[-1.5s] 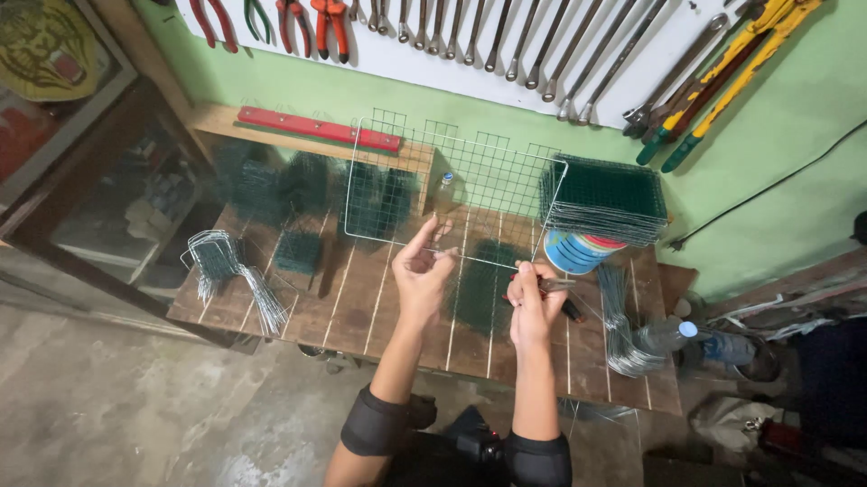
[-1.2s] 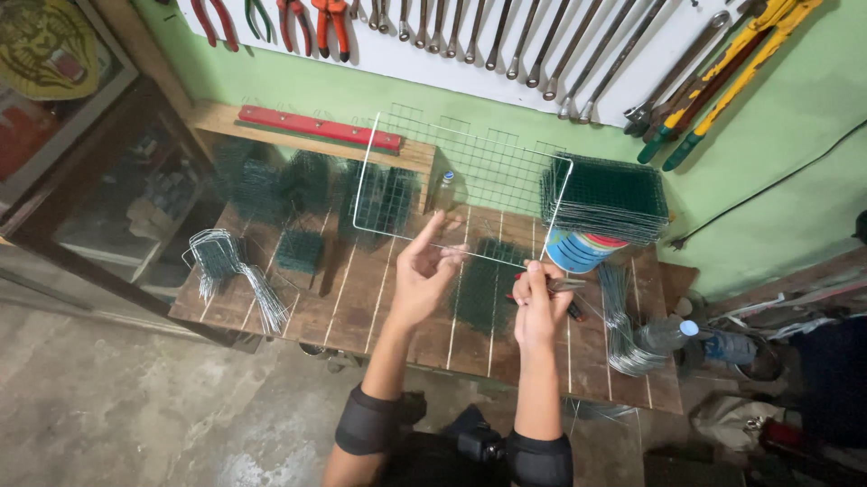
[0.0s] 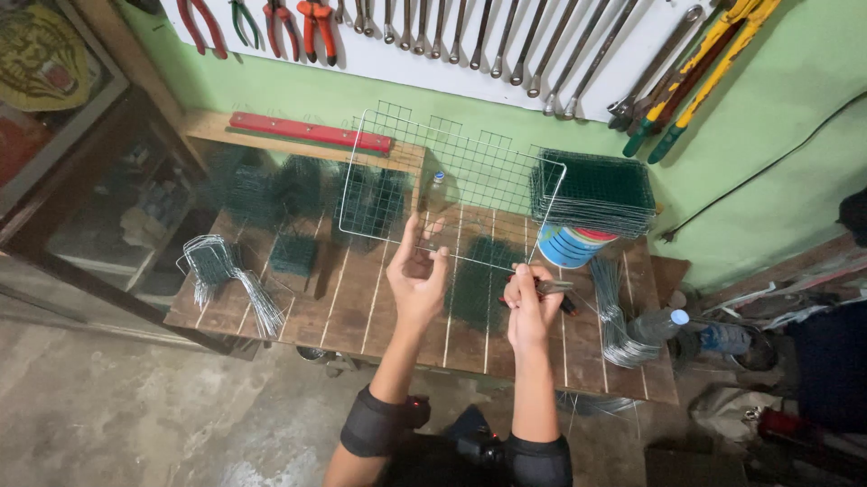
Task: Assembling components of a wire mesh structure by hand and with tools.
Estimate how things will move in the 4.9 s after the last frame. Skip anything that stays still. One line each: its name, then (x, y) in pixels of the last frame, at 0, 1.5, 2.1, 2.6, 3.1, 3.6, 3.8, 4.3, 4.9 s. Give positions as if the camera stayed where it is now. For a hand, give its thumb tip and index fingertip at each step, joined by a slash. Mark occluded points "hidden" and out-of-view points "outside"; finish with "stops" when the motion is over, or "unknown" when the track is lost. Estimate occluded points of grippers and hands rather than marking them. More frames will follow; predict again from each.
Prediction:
wire mesh panel with silver frame: (446, 188) (453, 192) (448, 194) (459, 198) (472, 217) (475, 216) (474, 207) (494, 206) (490, 201)
left hand: (443, 251)/(413, 212) (433, 262)/(422, 218) (427, 250)/(415, 222) (429, 260)/(424, 225) (445, 265)/(446, 244) (448, 263)/(447, 242) (447, 259)/(445, 232) (465, 267)/(455, 225) (460, 257)/(448, 228)
right hand: (524, 267)/(517, 272) (528, 266)/(521, 271) (521, 268)/(514, 272) (535, 268)/(529, 271) (527, 272)/(512, 274) (530, 267)/(515, 270) (532, 264)/(517, 266) (525, 255)/(511, 257) (518, 257)/(505, 257)

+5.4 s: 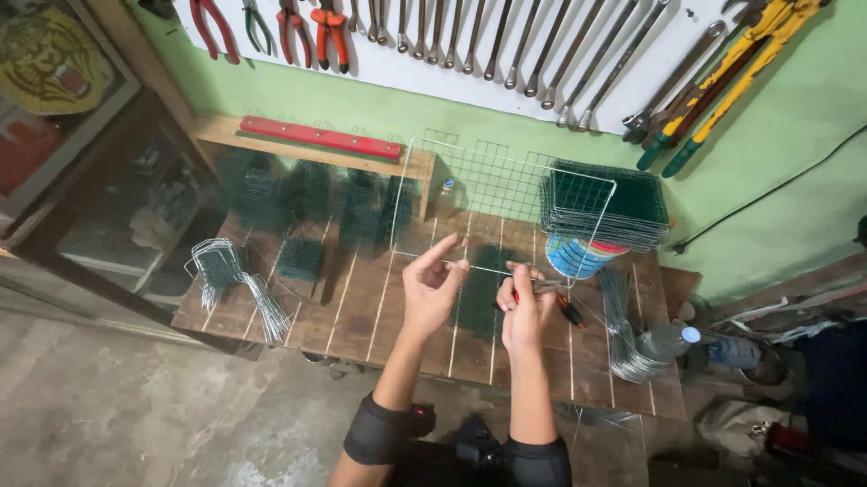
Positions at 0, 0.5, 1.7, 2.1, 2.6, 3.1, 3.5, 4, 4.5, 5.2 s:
wire mesh panel with silver frame: (499, 211) (502, 206) (549, 185) (556, 182) (553, 185) (547, 188) (547, 189) (559, 186) (579, 192) (570, 190)
small red-handled pliers: (538, 287) (541, 286) (583, 263) (591, 263) (588, 265) (582, 264) (580, 265) (592, 265) (612, 268) (603, 267)
left hand: (463, 264)/(455, 235) (460, 268)/(446, 229) (498, 243)/(486, 208) (505, 247)/(494, 211) (503, 245)/(486, 213) (493, 237)/(475, 211) (492, 236)/(476, 210) (507, 245)/(492, 209) (510, 249)/(497, 214) (501, 239)/(478, 209)
right hand: (524, 266)/(510, 267) (530, 264)/(517, 265) (572, 241)/(572, 255) (580, 243)/(580, 254) (576, 245)/(576, 252) (566, 245)/(568, 251) (565, 244)/(561, 250) (583, 243)/(583, 256) (603, 245)/(602, 263) (593, 246)/(591, 260)

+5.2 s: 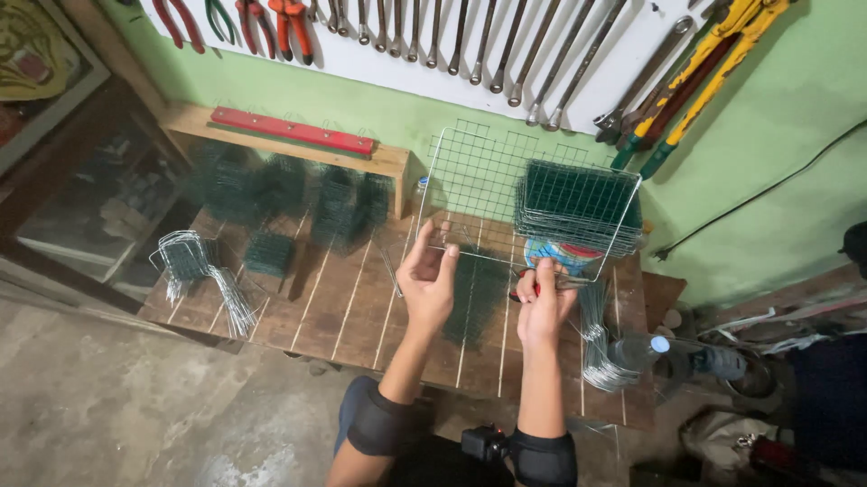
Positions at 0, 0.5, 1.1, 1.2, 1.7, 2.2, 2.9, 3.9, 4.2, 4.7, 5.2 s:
wire mesh panel with silver frame: (524, 202) (518, 208) (531, 206) (531, 209) (529, 207) (526, 208) (539, 212) (534, 210) stops
small red-handled pliers: (557, 283) (550, 288) (568, 286) (568, 287) (562, 287) (560, 288) (574, 289) (566, 288) stops
left hand: (453, 250)/(432, 219) (446, 252)/(424, 223) (454, 267)/(446, 228) (453, 271)/(446, 229) (448, 256)/(436, 227) (448, 255)/(436, 228) (455, 268)/(447, 233) (447, 255)/(435, 233) (447, 259)/(437, 235) (440, 256)/(430, 241) (437, 256)/(430, 240)
right hand: (547, 260)/(546, 275) (539, 265)/(537, 276) (559, 264)/(557, 278) (559, 265)/(558, 278) (551, 264)/(547, 277) (549, 264)/(544, 275) (568, 267)/(562, 278) (555, 268)/(552, 277) stops

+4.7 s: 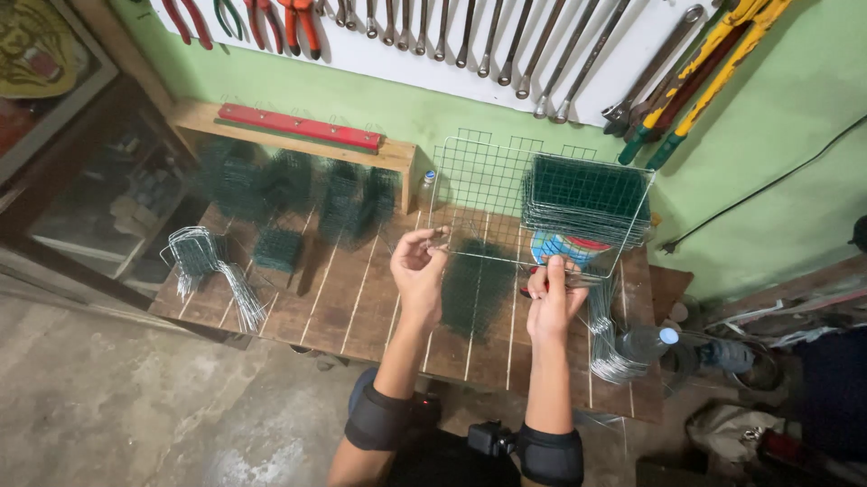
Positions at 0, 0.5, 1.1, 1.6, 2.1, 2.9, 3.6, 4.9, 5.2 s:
small red-handled pliers: (568, 280) (568, 278) (566, 278) (564, 280) (577, 277) (587, 276) (579, 274) (570, 282) (570, 273)
left hand: (444, 248)/(433, 233) (440, 248)/(434, 232) (449, 253)/(435, 227) (449, 247)/(432, 229) (452, 250)/(450, 225) (462, 261)/(462, 232) (452, 253)/(445, 227) (425, 243)/(411, 216) (421, 250)/(418, 228)
right hand: (556, 259)/(558, 272) (557, 257)/(555, 267) (556, 256)/(557, 266) (552, 256)/(547, 269) (568, 255)/(567, 265) (580, 253)/(577, 259) (567, 253)/(567, 261) (558, 257)/(558, 264) (563, 249)/(553, 257)

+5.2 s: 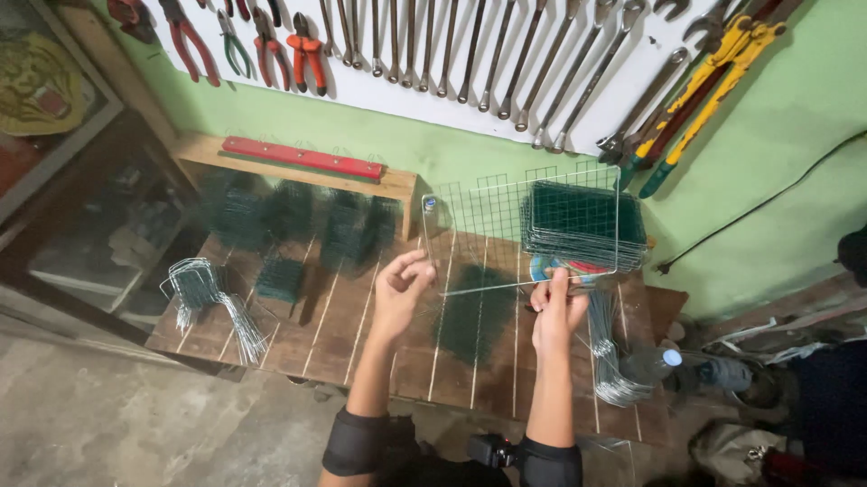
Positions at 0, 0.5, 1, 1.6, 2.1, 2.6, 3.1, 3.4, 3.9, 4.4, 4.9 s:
wire mesh panel with silver frame: (528, 231) (475, 208) (424, 198) (442, 199) (455, 203) (453, 201) (464, 195) (460, 190) (457, 183) (445, 187) (449, 179)
small red-handled pliers: (569, 291) (517, 289) (485, 309) (493, 308) (506, 307) (498, 316) (506, 320) (505, 319) (507, 319) (500, 318) (484, 317)
left hand: (429, 273)/(425, 253) (432, 291)/(427, 266) (435, 285)/(417, 266) (432, 279)/(435, 249) (450, 288)/(452, 254) (452, 296)/(452, 259) (461, 302)/(463, 264) (460, 302)/(459, 267) (457, 298)/(456, 261) (459, 309)/(448, 257) (451, 299)/(426, 257)
right hand: (561, 268)/(552, 276) (503, 276)/(519, 247) (452, 301)/(463, 281) (456, 301)/(469, 287) (470, 299)/(487, 291) (479, 302)/(478, 299) (496, 304)/(491, 303) (498, 297)/(492, 293) (494, 299)/(485, 307) (486, 296)/(478, 304) (473, 293)/(468, 313)

